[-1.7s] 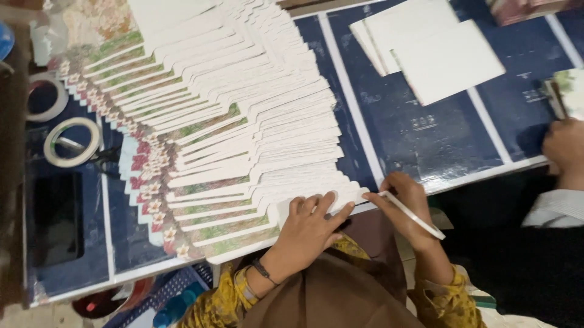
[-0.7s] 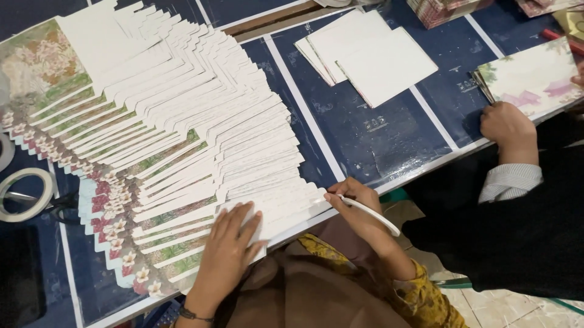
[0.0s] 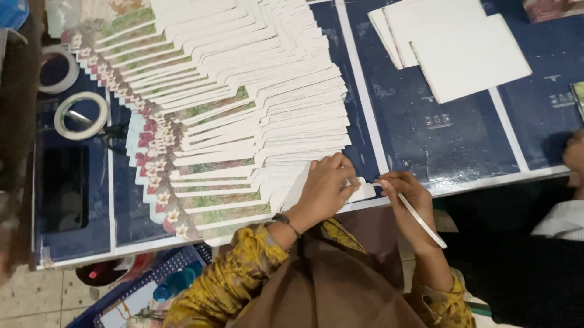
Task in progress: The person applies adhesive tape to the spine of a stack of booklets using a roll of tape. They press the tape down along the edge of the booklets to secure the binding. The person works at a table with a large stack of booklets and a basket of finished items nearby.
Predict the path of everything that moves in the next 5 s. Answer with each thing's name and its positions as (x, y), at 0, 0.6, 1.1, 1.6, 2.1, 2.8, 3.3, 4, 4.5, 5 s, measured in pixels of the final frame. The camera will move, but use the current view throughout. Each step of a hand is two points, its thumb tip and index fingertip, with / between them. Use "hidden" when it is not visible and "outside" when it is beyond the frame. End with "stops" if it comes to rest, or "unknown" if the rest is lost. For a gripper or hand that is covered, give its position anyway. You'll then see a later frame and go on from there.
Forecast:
thin white tape roll: (422, 220) (436, 238) (357, 228) (388, 221) (418, 223) (420, 219) (414, 223) (408, 231) (427, 232) (352, 229)
left hand: (356, 189)/(356, 191) (360, 188)/(355, 191) (274, 208)/(274, 207) (290, 219)/(280, 217) (291, 218)/(305, 211) (271, 216)/(294, 206) (309, 231)/(310, 199) (359, 184)/(353, 189) (356, 177)/(350, 184) (272, 207)/(273, 205)
right hand: (381, 178)/(376, 190) (422, 189)/(407, 201) (309, 205)/(318, 216) (338, 203)/(353, 206) (369, 195)/(388, 202) (375, 193)/(384, 195) (379, 187)/(379, 200) (384, 188)/(383, 195) (399, 189)/(393, 200) (307, 201)/(309, 206)

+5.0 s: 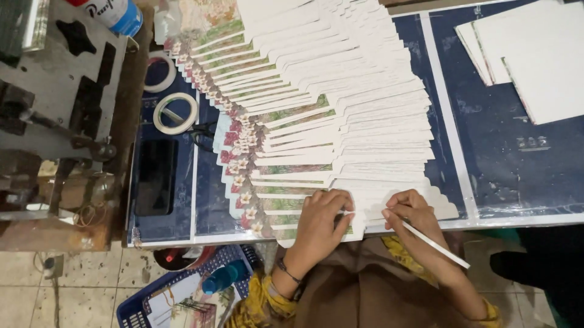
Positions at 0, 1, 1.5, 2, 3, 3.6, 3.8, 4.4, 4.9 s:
thin white tape roll: (434, 243) (506, 238) (512, 244) (500, 240) (486, 256) (444, 251) (431, 248) (512, 243) (507, 249)
left hand: (351, 211)/(351, 209) (368, 216)/(376, 218) (383, 248)/(394, 213) (342, 217)/(376, 206) (439, 202)/(432, 203) (356, 210)/(355, 209) (358, 221)/(355, 219) (365, 223)/(358, 223) (383, 242)/(390, 221)
right hand: (385, 209)/(383, 214) (448, 207)/(464, 219) (454, 205)/(468, 219) (449, 206)/(466, 217) (468, 207)/(465, 224) (391, 216)/(396, 228) (381, 214)/(389, 234) (445, 211)/(455, 215) (453, 210)/(473, 221)

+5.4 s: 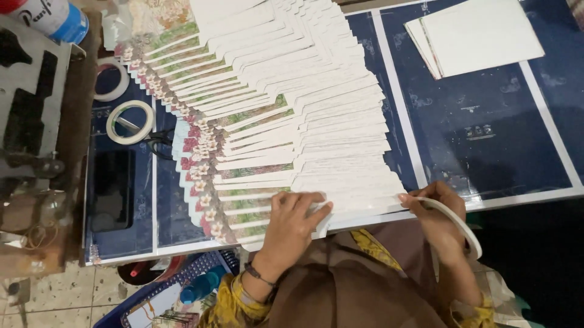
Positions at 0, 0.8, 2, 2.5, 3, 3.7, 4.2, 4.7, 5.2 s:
thin white tape roll: (449, 226) (449, 232) (391, 239) (458, 227) (471, 224) (456, 236) (445, 237) (447, 241) (385, 237)
left hand: (311, 214)/(329, 207) (394, 193)/(388, 196) (329, 219)/(320, 217) (329, 218)/(346, 210) (327, 228)/(341, 204) (362, 236)/(363, 204) (397, 195)/(390, 196) (380, 186)/(384, 186) (326, 219)/(320, 218)
right hand: (399, 196)/(418, 202) (417, 191)/(418, 196) (347, 208)/(360, 218) (408, 197)/(423, 208) (421, 193)/(434, 199) (416, 197)/(412, 195) (417, 193)/(421, 205) (397, 206)/(402, 226) (339, 208)/(348, 227)

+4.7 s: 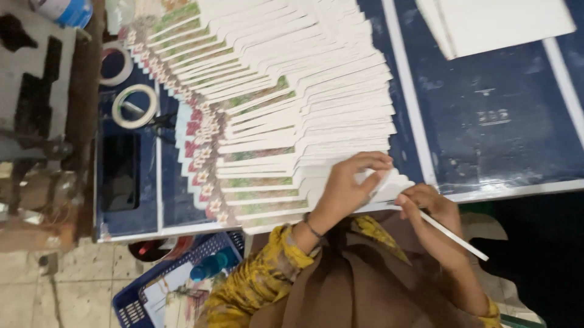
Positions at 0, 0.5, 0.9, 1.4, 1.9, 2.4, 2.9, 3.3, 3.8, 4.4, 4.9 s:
thin white tape roll: (451, 234) (387, 228) (455, 222) (466, 222) (460, 219) (459, 234) (452, 250) (424, 231) (393, 224) (480, 217) (484, 217)
left hand: (383, 176)/(386, 175) (326, 208)/(320, 207) (329, 210)/(319, 208) (322, 216)/(352, 204) (318, 203)/(331, 201) (392, 214)/(391, 195) (399, 188)/(395, 190) (337, 181)/(337, 176) (331, 208)/(323, 208) (331, 209)/(323, 207) (334, 214)/(345, 194)
right hand: (400, 196)/(404, 217) (341, 197)/(350, 217) (394, 195)/(409, 198) (413, 189)/(431, 200) (403, 189)/(421, 194) (421, 186)/(419, 183) (434, 205)/(424, 218) (370, 207)/(374, 225) (346, 198)/(355, 210) (422, 192)/(433, 195) (428, 185)/(443, 190)

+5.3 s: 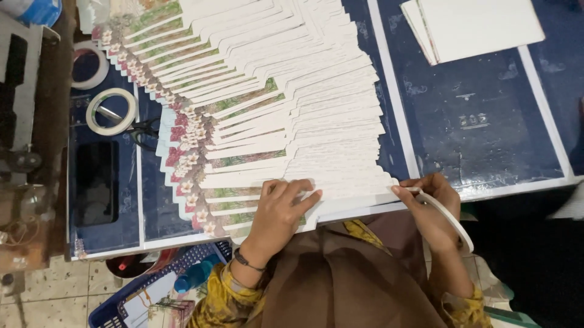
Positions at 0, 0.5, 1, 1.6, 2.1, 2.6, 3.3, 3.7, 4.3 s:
thin white tape roll: (444, 220) (443, 231) (465, 241) (379, 224) (455, 216) (456, 216) (451, 226) (443, 227) (438, 230)
left hand: (305, 200)/(320, 198) (382, 196)/(388, 191) (387, 185)/(381, 188) (309, 209)/(306, 207) (315, 212)/(310, 211) (333, 227)/(335, 203) (336, 224)/(338, 199) (384, 190)/(382, 190) (370, 178)/(364, 181)
right hand: (393, 187)/(411, 191) (413, 184)/(411, 181) (447, 195)/(430, 206) (332, 197)/(342, 217) (402, 189)/(411, 192) (400, 190)/(418, 197) (405, 184)/(404, 188) (411, 183)/(415, 182) (382, 203)/(384, 209)

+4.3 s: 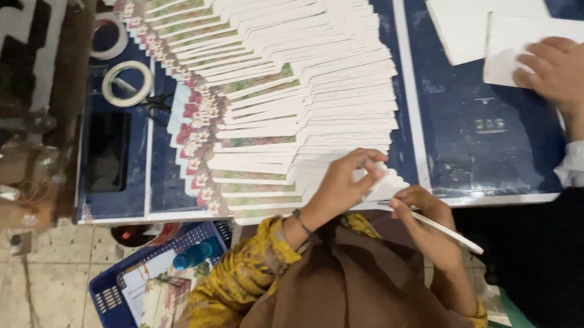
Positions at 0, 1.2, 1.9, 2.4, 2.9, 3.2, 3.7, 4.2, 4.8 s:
thin white tape roll: (445, 232) (459, 223) (453, 219) (456, 229) (446, 235) (476, 238) (388, 224) (417, 222) (462, 222)
left hand: (381, 173)/(374, 176) (321, 207)/(335, 204) (303, 204)/(328, 192) (354, 224)/(354, 193) (398, 186)/(392, 187) (400, 185)/(393, 186) (306, 194)/(305, 194) (323, 201)/(315, 199) (329, 214)/(346, 201)
right hand: (391, 200)/(392, 206) (407, 190)/(422, 196) (409, 190)/(426, 192) (419, 182)/(417, 189) (423, 187)/(424, 195) (449, 190)/(437, 201) (341, 194)/(346, 214) (367, 193)/(382, 199) (407, 189)/(425, 205)

